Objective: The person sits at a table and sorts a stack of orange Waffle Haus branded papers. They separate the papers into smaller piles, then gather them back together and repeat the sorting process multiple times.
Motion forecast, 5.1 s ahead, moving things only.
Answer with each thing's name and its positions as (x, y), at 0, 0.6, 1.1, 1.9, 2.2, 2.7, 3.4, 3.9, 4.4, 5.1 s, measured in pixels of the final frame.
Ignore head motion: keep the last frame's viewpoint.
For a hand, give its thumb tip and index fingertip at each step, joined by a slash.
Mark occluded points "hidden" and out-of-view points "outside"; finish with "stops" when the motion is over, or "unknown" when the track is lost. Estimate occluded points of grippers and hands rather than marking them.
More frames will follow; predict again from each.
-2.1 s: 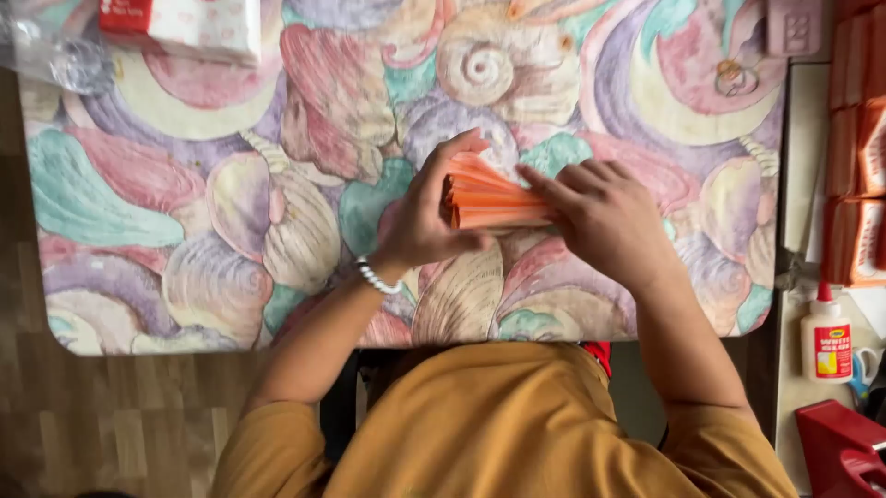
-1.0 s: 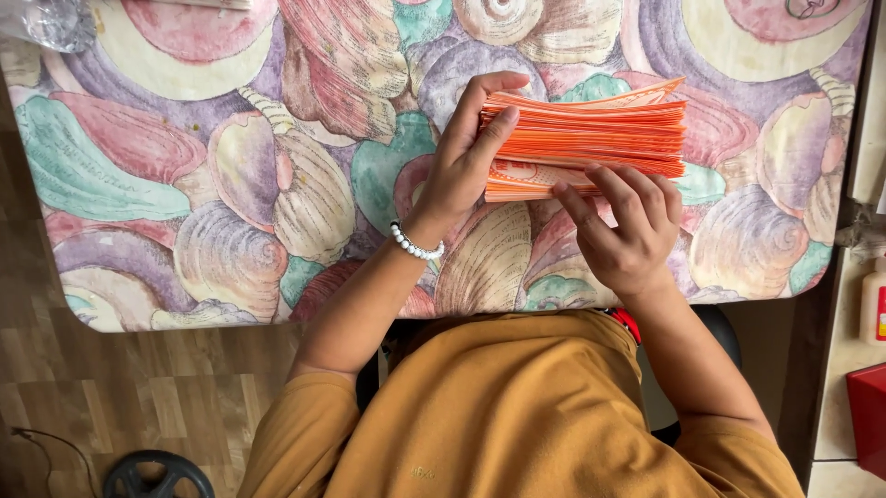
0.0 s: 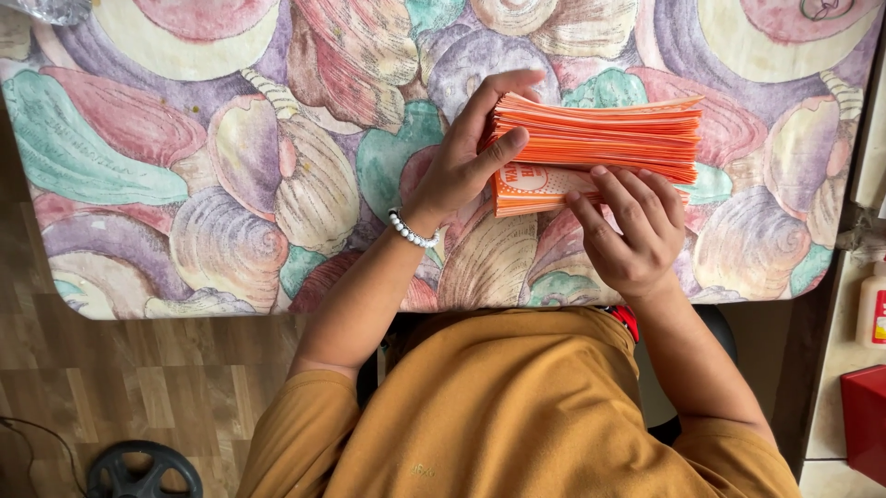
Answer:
left hand: (520, 131)/(539, 79) (518, 117)/(537, 75) (520, 115)/(536, 77) (519, 115)/(537, 77) (520, 114)/(538, 76) (521, 113)/(539, 76) (527, 121)/(537, 74) (526, 112)/(538, 75) stops
right hand: (580, 200)/(568, 195) (588, 199)/(569, 188) (574, 201)/(567, 198) (570, 197)/(570, 202) (577, 194)/(571, 194) (573, 196)/(574, 201) (578, 193)/(571, 195) (571, 201)/(569, 205) (564, 212)/(569, 221) (585, 195)/(571, 194)

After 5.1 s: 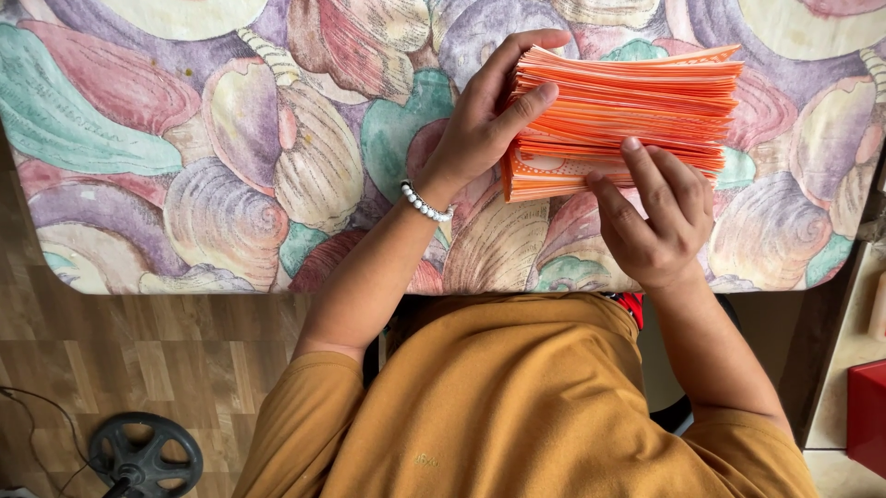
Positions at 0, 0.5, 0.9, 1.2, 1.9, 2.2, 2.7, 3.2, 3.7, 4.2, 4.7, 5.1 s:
left hand: (551, 86)/(566, 46) (558, 118)/(566, 43) (555, 112)/(564, 42) (556, 111)/(565, 48) (559, 127)/(568, 38) (559, 116)/(564, 32) (560, 133)/(567, 33) (563, 138)/(572, 29) (545, 110)/(567, 28) stops
right hand: (607, 178)/(592, 176) (606, 170)/(594, 168) (599, 159)/(613, 136) (649, 165)/(684, 136) (669, 196)/(776, 120) (690, 170)/(747, 132) (693, 178)/(752, 144) (699, 173)/(719, 145) (701, 175)/(703, 188) (700, 178)/(704, 188) (696, 188)/(695, 204) (683, 183)/(736, 135)

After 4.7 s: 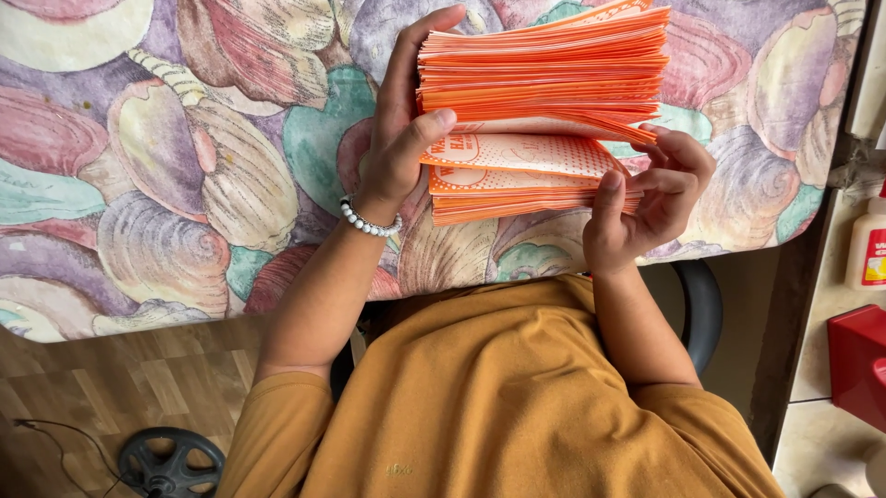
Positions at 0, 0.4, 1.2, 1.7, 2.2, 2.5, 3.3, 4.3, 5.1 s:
thick stack of orange Waffle Haus papers: (540, 115) (541, 117) (540, 118) (540, 116) (536, 122) (534, 118) (533, 109) (483, 113) (523, 120)
left hand: (448, 113)/(454, 17) (445, 109)/(457, 20) (446, 106)/(456, 20) (455, 118)/(456, 20) (454, 147)/(458, 46) (452, 148)/(456, 59) (458, 125)/(456, 47) (443, 112)/(449, 73) (508, 133)/(464, 71)
right hand: (626, 173)/(631, 187) (611, 169)/(663, 109) (614, 174)/(663, 118) (614, 178)/(670, 125) (614, 172)/(690, 116) (617, 145)/(701, 86) (621, 147)/(723, 94) (525, 131)/(496, 5) (550, 108)/(569, 83)

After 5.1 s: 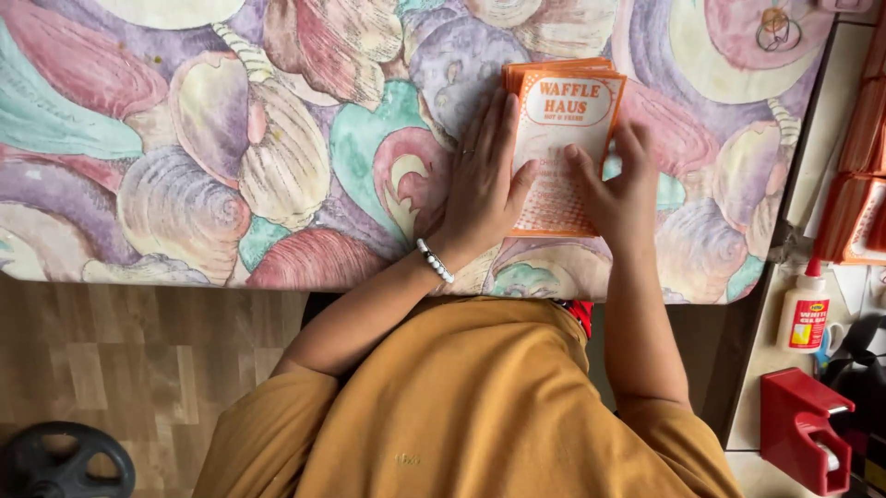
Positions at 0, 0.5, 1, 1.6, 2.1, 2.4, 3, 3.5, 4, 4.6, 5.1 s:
orange Waffle Haus paper: (561, 155) (671, 156) (704, 149) hidden hidden hidden hidden hidden hidden hidden hidden
orange Waffle Haus paper: hidden (567, 157) (586, 156) (715, 156) (715, 156) hidden hidden hidden hidden hidden hidden
orange Waffle Haus paper: hidden hidden hidden (562, 165) (614, 162) (713, 158) hidden hidden hidden hidden hidden
orange Waffle Haus paper: hidden hidden hidden hidden (571, 149) (611, 175) (712, 154) hidden hidden hidden hidden
orange Waffle Haus paper: hidden hidden hidden hidden hidden hidden (600, 189) (719, 168) (734, 169) hidden hidden
orange Waffle Haus paper: hidden hidden hidden hidden hidden hidden (553, 178) (528, 171) (595, 183) (704, 164) (679, 170)
orange Waffle Haus paper: hidden hidden hidden hidden hidden hidden hidden hidden hidden (563, 157) (762, 162)
left hand: (538, 161)/(513, 102) (538, 172)/(518, 108) (536, 171)/(512, 107) (538, 172)/(512, 111) (530, 155)/(510, 105) (549, 149)/(540, 145) (568, 180)/(547, 169) (522, 154)/(516, 138) (585, 171)/(576, 165) (534, 166)/(504, 144) (485, 146)/(478, 154)
right hand: (573, 149)/(590, 133) (661, 154)/(684, 143) (603, 167)/(643, 109) (585, 164)/(629, 110) (622, 169)/(641, 128) (628, 185)/(654, 139) (620, 186)/(654, 152) (741, 157)/(765, 158) (628, 213)/(698, 132) (675, 176)/(794, 139) (734, 178)/(755, 179)

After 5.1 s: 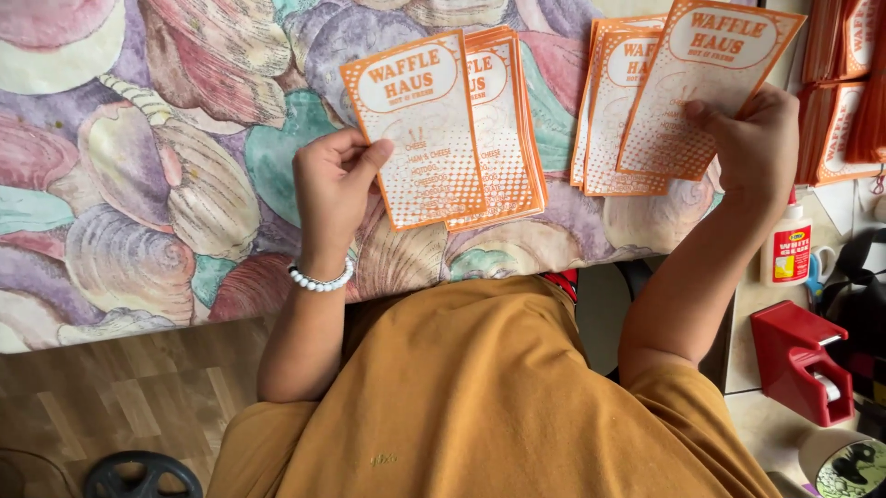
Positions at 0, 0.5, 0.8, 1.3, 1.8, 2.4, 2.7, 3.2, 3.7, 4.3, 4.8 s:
thick stack of orange Waffle Haus papers: (482, 127) (482, 127) (482, 127) (482, 127) (482, 127) (482, 127) (482, 127) (490, 133) (471, 142) stops
orange Waffle Haus paper: (703, 90) (656, 101) (656, 101) (656, 101) (656, 101) hidden hidden hidden hidden hidden hidden
orange Waffle Haus paper: (418, 134) (442, 139) (419, 128) (515, 148) (549, 131) (643, 106) (627, 111) (644, 108) (446, 123) (385, 126) (376, 137)
orange Waffle Haus paper: hidden hidden hidden hidden hidden (515, 137) (515, 137) (515, 139) (506, 142) (495, 147) (495, 147)
left hand: (391, 140)/(389, 149) (411, 151)/(409, 158) (389, 140)/(382, 151) (426, 159)/(424, 134) (463, 176)/(449, 126) (451, 171)/(427, 129) (466, 161)/(451, 132) (493, 154)/(481, 131) (376, 135)/(370, 136) (285, 184)/(246, 162) (288, 217)/(250, 177)
right hand: (685, 110)/(707, 107) (687, 93)/(727, 62) (542, 123)/(559, 86) (526, 148)/(548, 120) (548, 123)/(566, 116) (577, 118)/(622, 85) (604, 116)/(726, 60) (635, 112)/(673, 67) (435, 144)/(477, 93) (394, 127)/(403, 127) (429, 132)/(454, 80)

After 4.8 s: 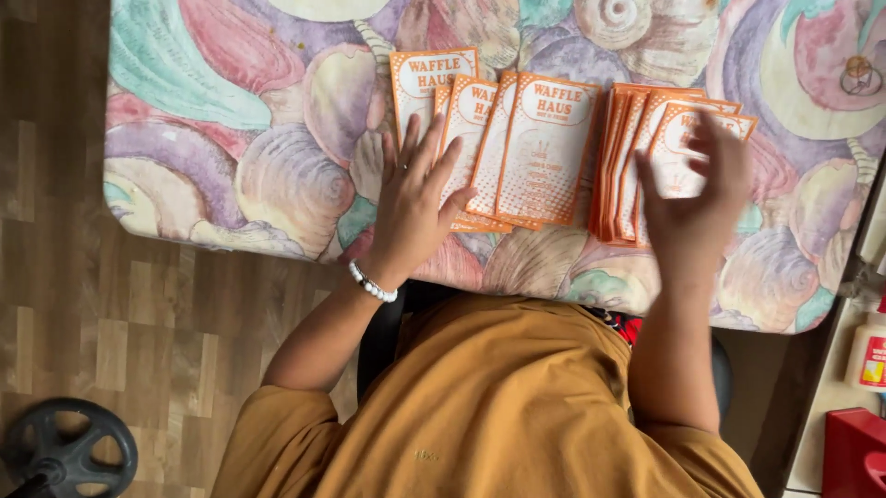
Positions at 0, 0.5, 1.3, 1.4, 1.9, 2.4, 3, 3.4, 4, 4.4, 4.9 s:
orange Waffle Haus paper: (688, 177) (726, 201) (532, 135) (532, 135) hidden hidden hidden hidden hidden hidden hidden
orange Waffle Haus paper: hidden (687, 168) (734, 180) (749, 175) (528, 140) (542, 141) hidden hidden hidden hidden hidden
orange Waffle Haus paper: hidden hidden hidden hidden (679, 173) (692, 203) (515, 153) hidden hidden hidden hidden
orange Waffle Haus paper: hidden hidden hidden hidden hidden hidden (702, 171) (574, 166) (525, 150) (525, 150) hidden
orange Waffle Haus paper: hidden hidden hidden hidden hidden hidden hidden (677, 168) (685, 171) (551, 159) (545, 138)
orange Waffle Haus paper: hidden hidden hidden hidden hidden hidden hidden hidden hidden (656, 171) (719, 165)
left hand: (475, 185)/(463, 141) (627, 196)/(612, 153) (607, 167)/(604, 143) (637, 175)/(624, 135) (504, 142)/(491, 103) (663, 187)/(636, 204) (487, 148)/(474, 91) (549, 175)/(521, 118) (625, 198)/(599, 121) (504, 152)/(510, 148) (592, 163)/(585, 136)
right hand: (639, 150)/(696, 111) (738, 200)/(756, 215) (763, 175)/(760, 185) (778, 168)/(774, 177) (701, 174)/(715, 176) (726, 191)/(740, 184) (748, 182)/(763, 154) (650, 161)/(668, 138) (702, 184)/(725, 191) (669, 172)/(707, 162) (746, 182)/(758, 214)

